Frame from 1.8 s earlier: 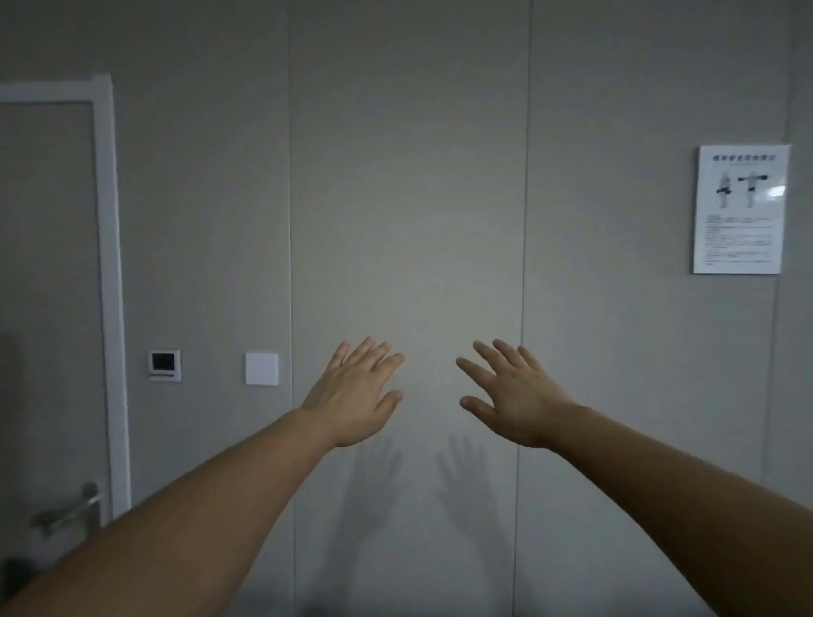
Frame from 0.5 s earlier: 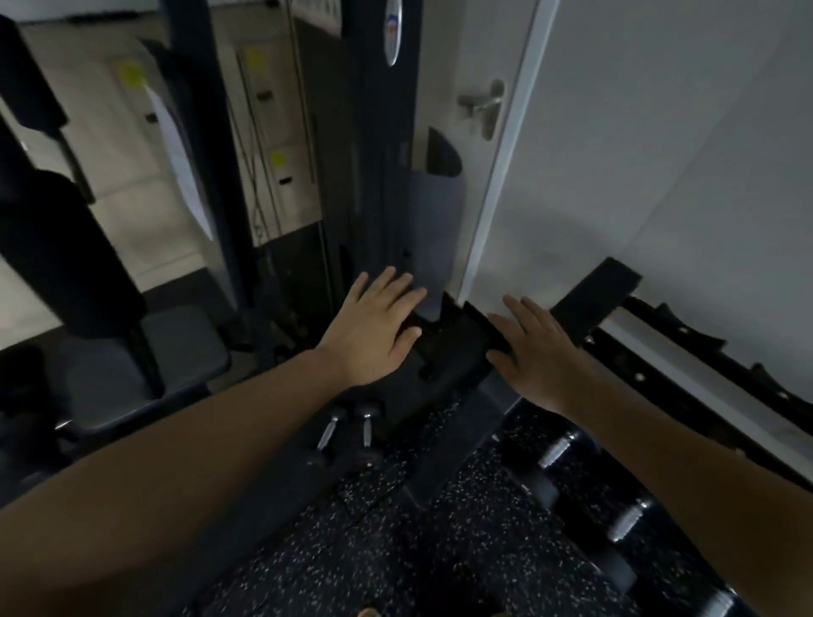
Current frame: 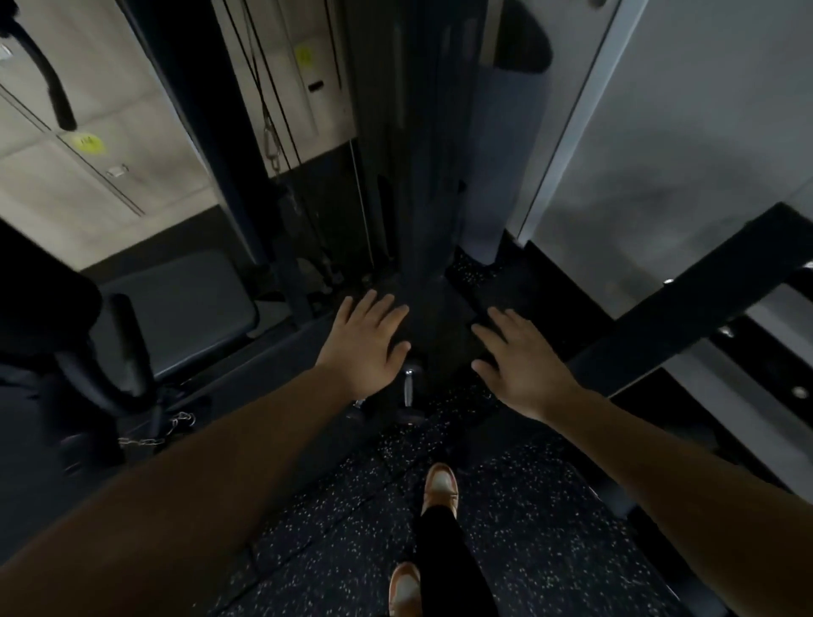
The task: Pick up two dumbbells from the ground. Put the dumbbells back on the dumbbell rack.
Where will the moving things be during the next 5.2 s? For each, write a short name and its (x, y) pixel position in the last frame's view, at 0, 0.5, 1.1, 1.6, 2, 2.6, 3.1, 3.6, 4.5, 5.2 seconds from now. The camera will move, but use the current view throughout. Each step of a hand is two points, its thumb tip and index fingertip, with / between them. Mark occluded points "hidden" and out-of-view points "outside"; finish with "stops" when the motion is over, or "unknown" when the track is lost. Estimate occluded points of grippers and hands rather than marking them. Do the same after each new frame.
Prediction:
black dumbbell with chrome handle: (361, 398) (361, 398) (361, 398) (367, 390) (366, 389) (362, 393) (366, 390) (393, 364) (637, 466) outside
black dumbbell with chrome handle: (409, 388) (409, 388) (409, 388) (412, 394) (410, 393) (406, 394) (418, 399) (463, 380) outside outside
left hand: (406, 340)/(403, 303) (390, 363)/(385, 345) (381, 381)/(373, 371) (377, 377)/(371, 380) (375, 374)/(372, 380) (372, 375)/(370, 380) (375, 372)/(372, 382) (406, 340)/(401, 359) (676, 424)/(638, 437) outside
right hand: (475, 360)/(477, 323) (436, 389)/(442, 371) (403, 388)/(414, 382) (403, 378)/(412, 385) (402, 375)/(407, 381) (398, 375)/(405, 383) (410, 379)/(416, 388) (451, 351)/(455, 365) (809, 547)/(785, 570) outside

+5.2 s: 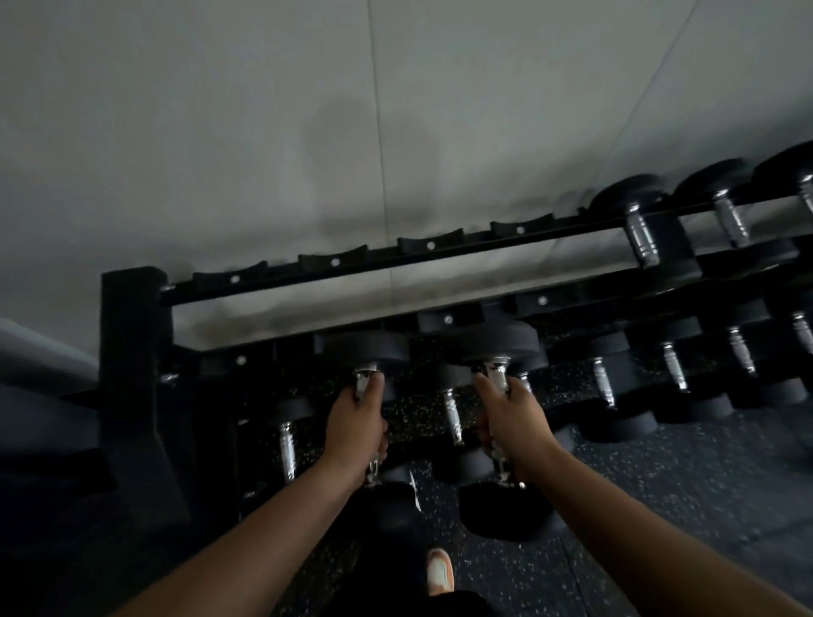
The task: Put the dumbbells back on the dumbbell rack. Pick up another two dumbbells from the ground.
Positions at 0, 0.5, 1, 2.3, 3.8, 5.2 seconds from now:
black dumbbell with chrome handle: (368, 426) (425, 317) (445, 260) (452, 263) (474, 261) hidden
black dumbbell with chrome handle: (503, 426) (558, 322) (559, 259) (545, 244) (575, 241) hidden
left hand: (379, 376)/(382, 399) (431, 288)/(430, 304) (442, 238)/(436, 259) (444, 247)/(435, 261) (576, 265)/(558, 262) outside
right hand: (474, 375)/(480, 395) (533, 295)/(536, 315) (531, 252)/(537, 268) (520, 236)/(524, 247) (711, 323)/(718, 321) outside

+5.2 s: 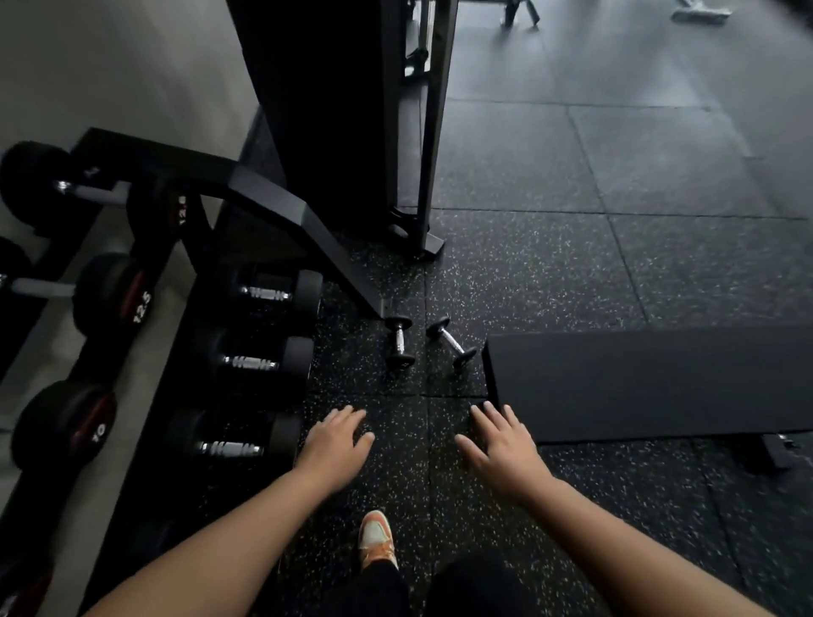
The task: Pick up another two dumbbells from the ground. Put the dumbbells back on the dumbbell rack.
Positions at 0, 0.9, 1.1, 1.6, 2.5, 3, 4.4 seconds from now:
small black dumbbell with thin ends: (399, 341) (399, 341) (399, 341) (405, 343) (386, 315) (339, 426) hidden
small black dumbbell with thin ends: (452, 342) (452, 342) (452, 342) (451, 343) (427, 280) (381, 339) hidden
left hand: (370, 430)/(361, 407) (414, 332)/(403, 321) (412, 339)/(397, 328) (408, 332)/(402, 336) (379, 293)/(372, 306) (310, 407)/(316, 413) unknown
right hand: (457, 434)/(474, 402) (426, 323)/(438, 316) (432, 335)/(447, 327) (437, 335)/(444, 337) (409, 266)/(415, 274) (343, 338)/(355, 343) unknown

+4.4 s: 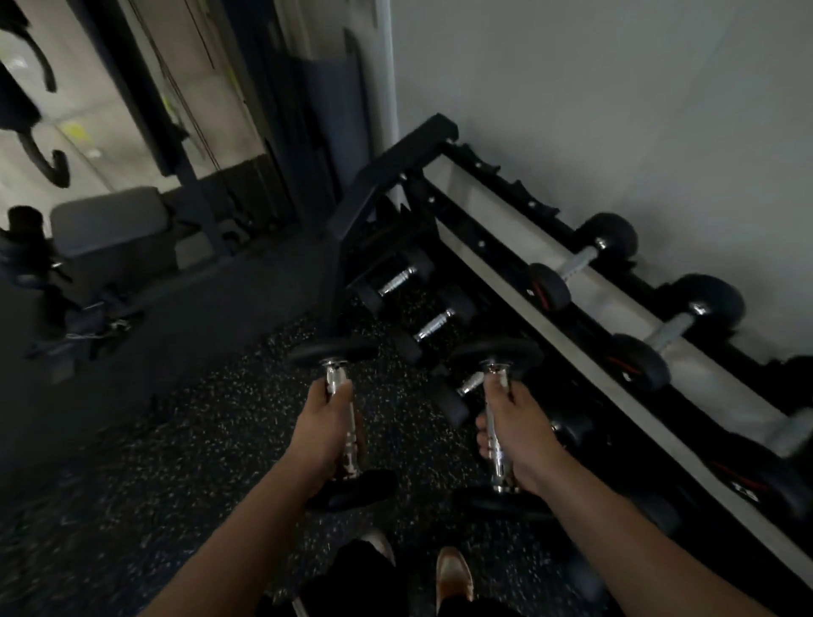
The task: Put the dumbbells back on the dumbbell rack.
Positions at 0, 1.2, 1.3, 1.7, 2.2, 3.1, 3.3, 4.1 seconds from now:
small black dumbbell with thin ends: (343, 422) (406, 148) (420, 147) (454, 145) stops
small black dumbbell with thin ends: (499, 427) (471, 195) (478, 196) (494, 173) (499, 182) (508, 198) (507, 199) (503, 185)
left hand: (346, 378)/(348, 390) (425, 156)/(426, 164) (437, 157)/(438, 163) (468, 159)/(465, 164) (471, 161)/(470, 166) (471, 163)/(469, 172) (471, 163)/(469, 172) (465, 156)/(460, 170)
right hand: (487, 369)/(481, 383) (490, 186)/(480, 203) (496, 189)/(486, 205) (512, 172)/(502, 186) (516, 180)/(506, 194) (522, 193)/(517, 207) (521, 193)/(517, 208) (518, 175)/(515, 203)

